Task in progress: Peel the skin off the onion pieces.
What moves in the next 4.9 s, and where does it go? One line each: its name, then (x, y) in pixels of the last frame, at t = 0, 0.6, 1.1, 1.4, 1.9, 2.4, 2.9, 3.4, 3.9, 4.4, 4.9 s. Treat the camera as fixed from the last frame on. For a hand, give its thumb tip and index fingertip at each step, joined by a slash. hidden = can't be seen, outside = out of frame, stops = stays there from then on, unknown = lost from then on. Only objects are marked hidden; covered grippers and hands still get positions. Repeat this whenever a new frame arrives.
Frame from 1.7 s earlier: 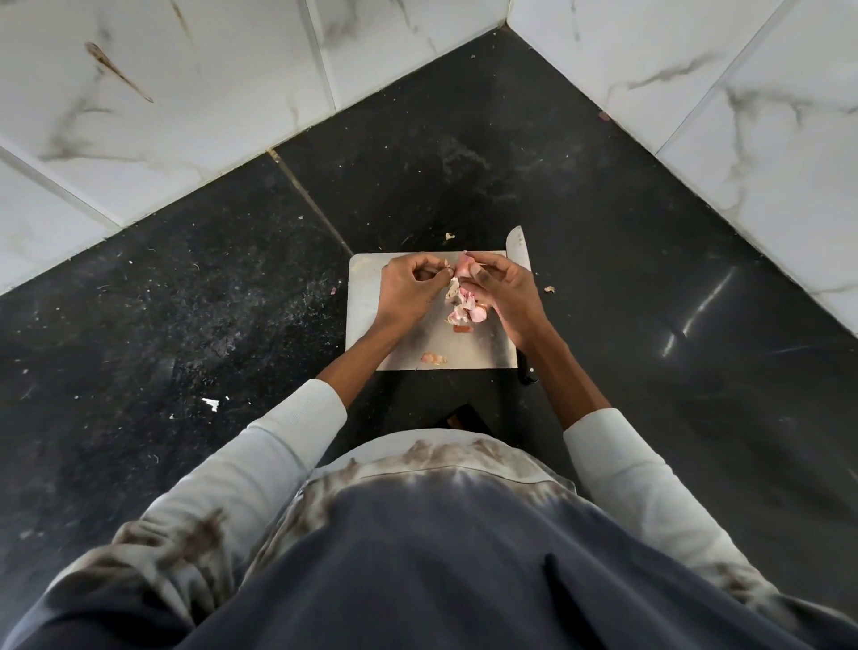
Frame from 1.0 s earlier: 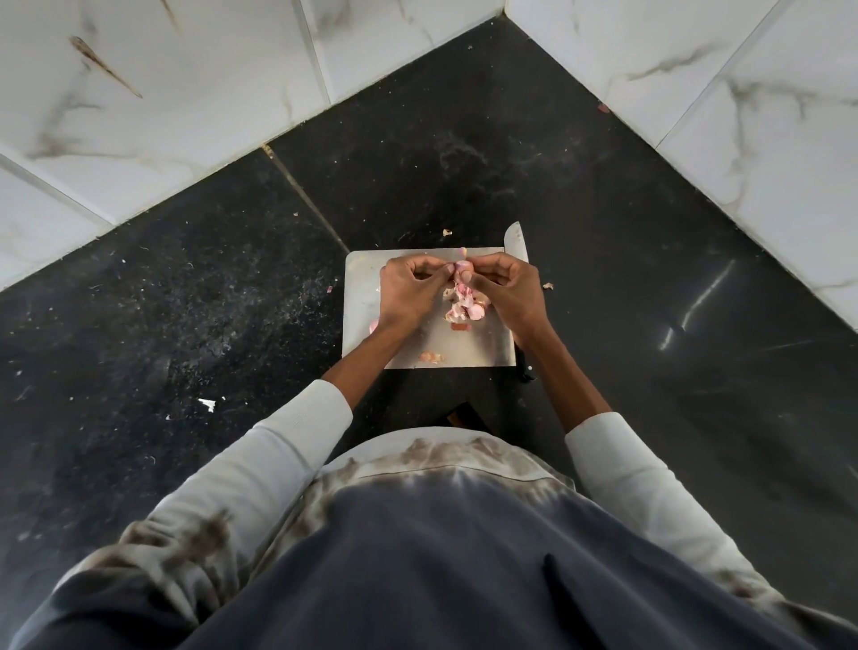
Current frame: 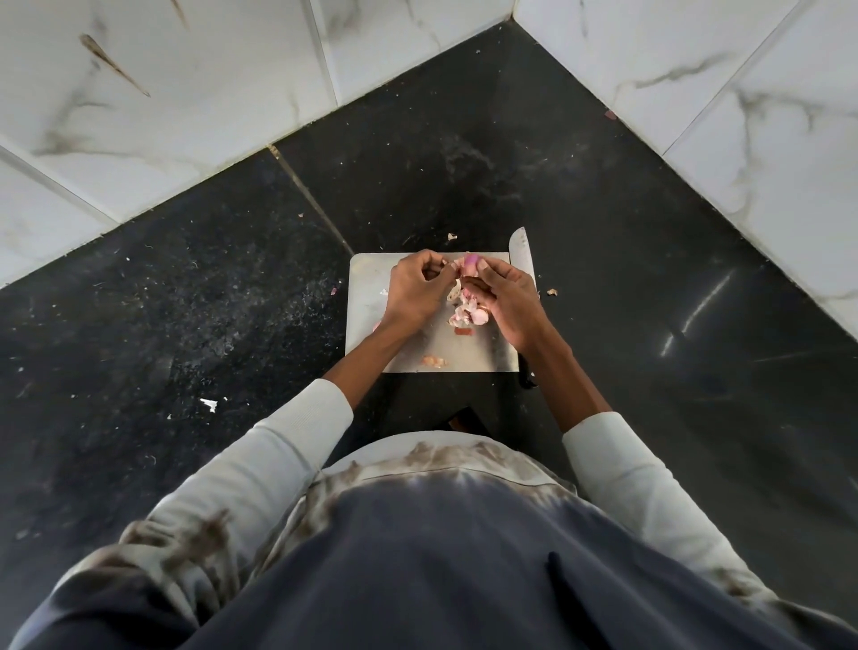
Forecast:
small pink onion piece: (471, 264) (476, 262) (475, 261) (471, 258) (470, 255) (470, 261) (471, 254) (469, 261) (472, 263) (471, 263) (487, 277)
left hand: (452, 263)/(450, 266) (450, 276)/(452, 279) (471, 270)/(459, 247) (465, 261)/(467, 250) (450, 258)/(454, 255) (456, 259)/(458, 254) (447, 265)/(450, 253) (468, 259)/(461, 254) (458, 258)/(456, 256) (458, 258)/(450, 250) (450, 264)/(449, 256)

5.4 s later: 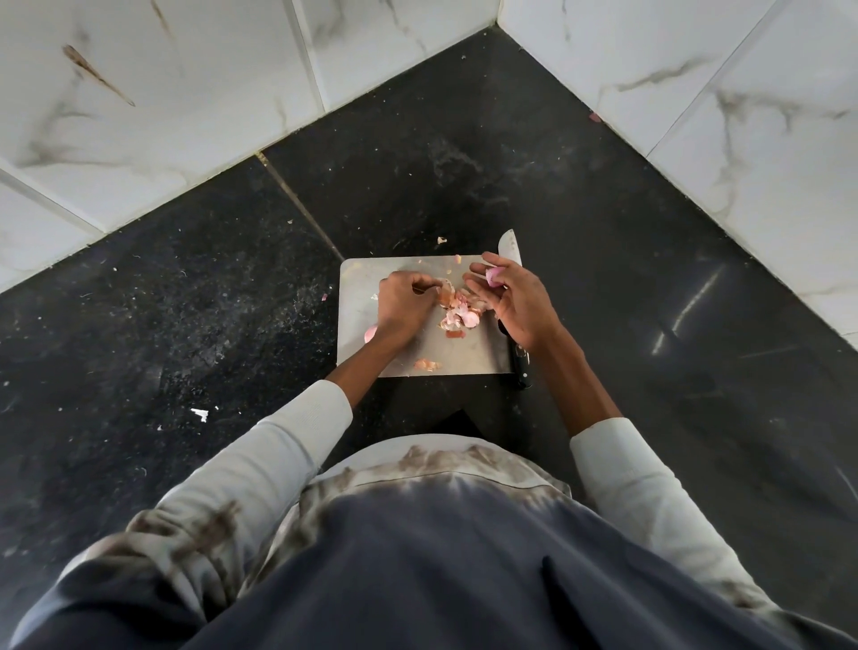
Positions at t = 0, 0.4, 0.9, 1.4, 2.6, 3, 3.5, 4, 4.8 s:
small pink onion piece: (495, 276) (469, 269) (455, 264) (447, 263) (439, 255) (443, 254) (440, 252) (446, 251) (450, 251)
left hand: (436, 285)/(437, 282) (429, 286)/(433, 272) (432, 264)/(436, 254) (438, 268)/(444, 256) (425, 264)/(429, 253) (438, 256)/(436, 252) (440, 255)/(441, 249) (434, 253)/(439, 249) (432, 252)/(436, 252)
right hand: (490, 278)/(480, 263) (463, 281)/(468, 250) (445, 273)/(456, 253) (440, 274)/(454, 255) (441, 258)/(450, 246) (443, 255)/(453, 245) (444, 256)/(452, 251) (445, 259)/(455, 243) (438, 255)/(455, 252)

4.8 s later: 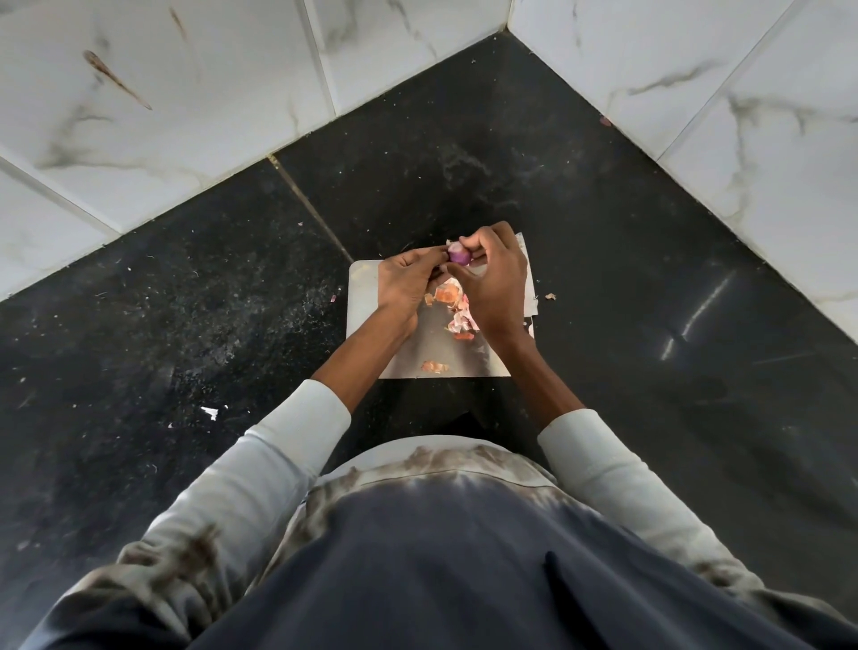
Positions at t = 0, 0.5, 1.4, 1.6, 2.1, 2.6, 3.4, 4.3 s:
right hand: (447, 258)/(464, 254) (449, 255)/(457, 255) (451, 262)/(463, 252) (456, 256)/(469, 246) (454, 260)/(461, 258) (451, 260)/(459, 258) (445, 262)/(445, 245) (456, 260)/(462, 240)

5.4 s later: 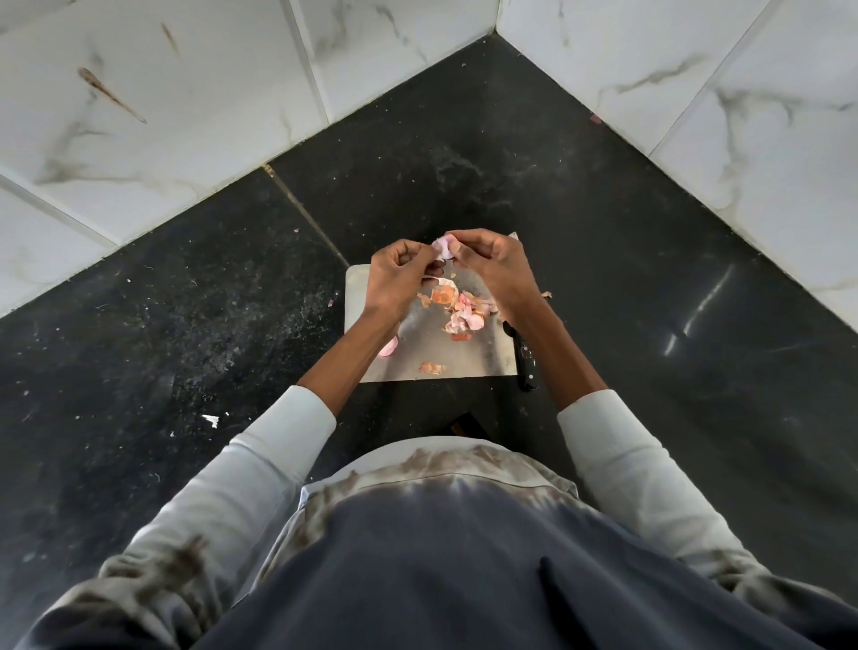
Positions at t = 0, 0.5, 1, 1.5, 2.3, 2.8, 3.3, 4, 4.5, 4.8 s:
small pink onion piece: (448, 247) (451, 246) (449, 253) (451, 253) (488, 256) (474, 267) (389, 315) (380, 313) (393, 313) (393, 313)
larger peeled onion piece: (387, 344) (387, 344) (387, 344) (387, 344) (387, 344) (387, 344) (382, 339) (359, 324) stops
left hand: (435, 249)/(434, 254) (436, 250)/(436, 251) (427, 252)/(428, 253) (428, 253)/(431, 257) (428, 270)/(431, 273) (428, 279)/(430, 283) (396, 352)/(383, 322) (379, 334)/(362, 304) (386, 332)/(367, 301) (397, 317)/(399, 301)
right hand: (453, 247)/(450, 238) (455, 245)/(456, 241) (456, 255)/(454, 253) (445, 256)/(453, 255) (500, 260)/(475, 266) (474, 269)/(475, 266) (387, 315)/(397, 307) (404, 308)/(391, 298) (422, 309)/(408, 303) (431, 318)/(427, 316)

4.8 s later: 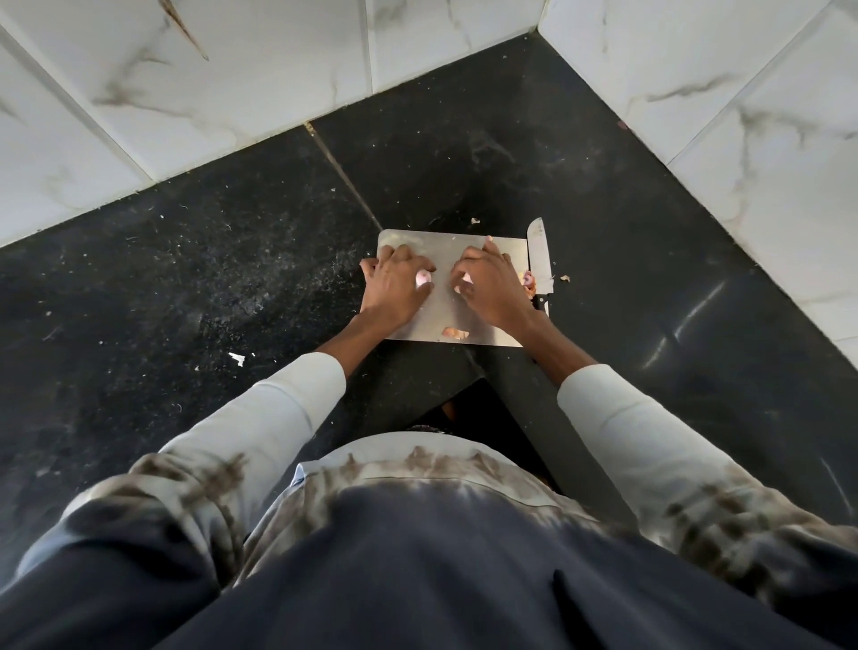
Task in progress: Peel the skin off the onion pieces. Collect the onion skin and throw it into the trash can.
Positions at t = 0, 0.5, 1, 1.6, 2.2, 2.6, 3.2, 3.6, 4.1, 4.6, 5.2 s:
black-handled kitchen knife: (540, 283) (540, 283) (543, 286) (551, 268) (524, 275) (565, 292) (592, 302) stops
left hand: (428, 281)/(431, 267) (433, 285)/(437, 266) (490, 291)/(485, 265) (533, 259)/(525, 274) (509, 245)/(504, 254) (476, 243)/(478, 249) (495, 265)/(489, 265) (484, 264)/(483, 260) (466, 245)/(468, 238) (473, 217)/(474, 205) (482, 231)/(498, 224)
right hand: (460, 285)/(455, 283) (474, 308)/(473, 301) (526, 310)/(550, 296) (557, 294)/(548, 286) (544, 294)/(534, 288) (578, 312)/(574, 304) (578, 321)/(593, 317) (557, 274)/(555, 263) (544, 270)/(535, 266) (513, 267)/(514, 258) (534, 278)/(530, 267)

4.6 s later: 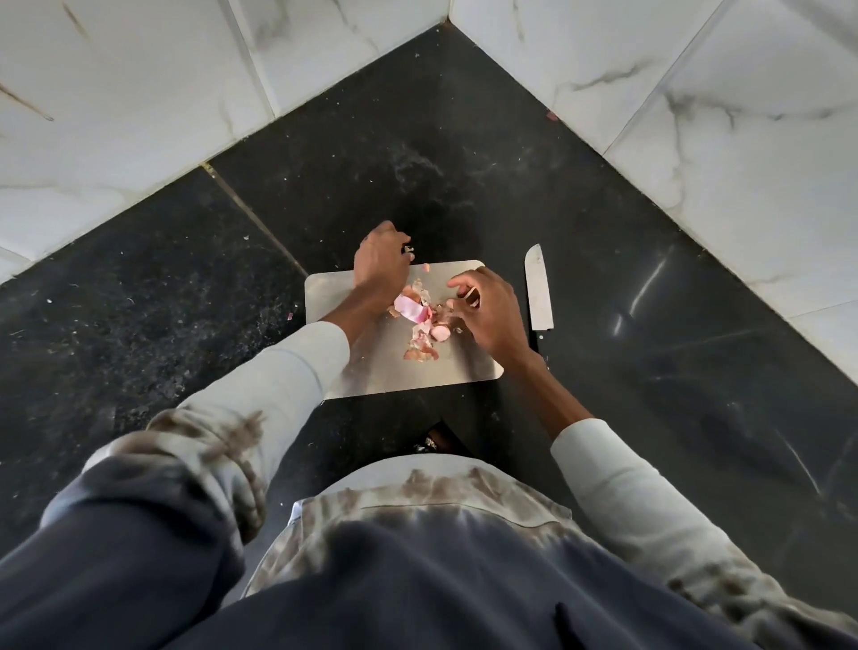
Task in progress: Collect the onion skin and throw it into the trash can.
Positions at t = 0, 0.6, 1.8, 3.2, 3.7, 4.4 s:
pile of onion skins: (425, 320) (425, 320) (425, 320) (431, 320) (428, 318) (450, 401)
left hand: (403, 247)/(403, 233) (416, 262)/(432, 250) (403, 273)/(405, 270) (415, 291)/(414, 280) (419, 306)/(425, 311) (441, 386)/(449, 388)
right hand: (452, 300)/(452, 289) (478, 305)/(473, 292) (490, 322)/(481, 307) (415, 354)/(441, 295) (424, 331)/(431, 303) (452, 409)/(447, 391)

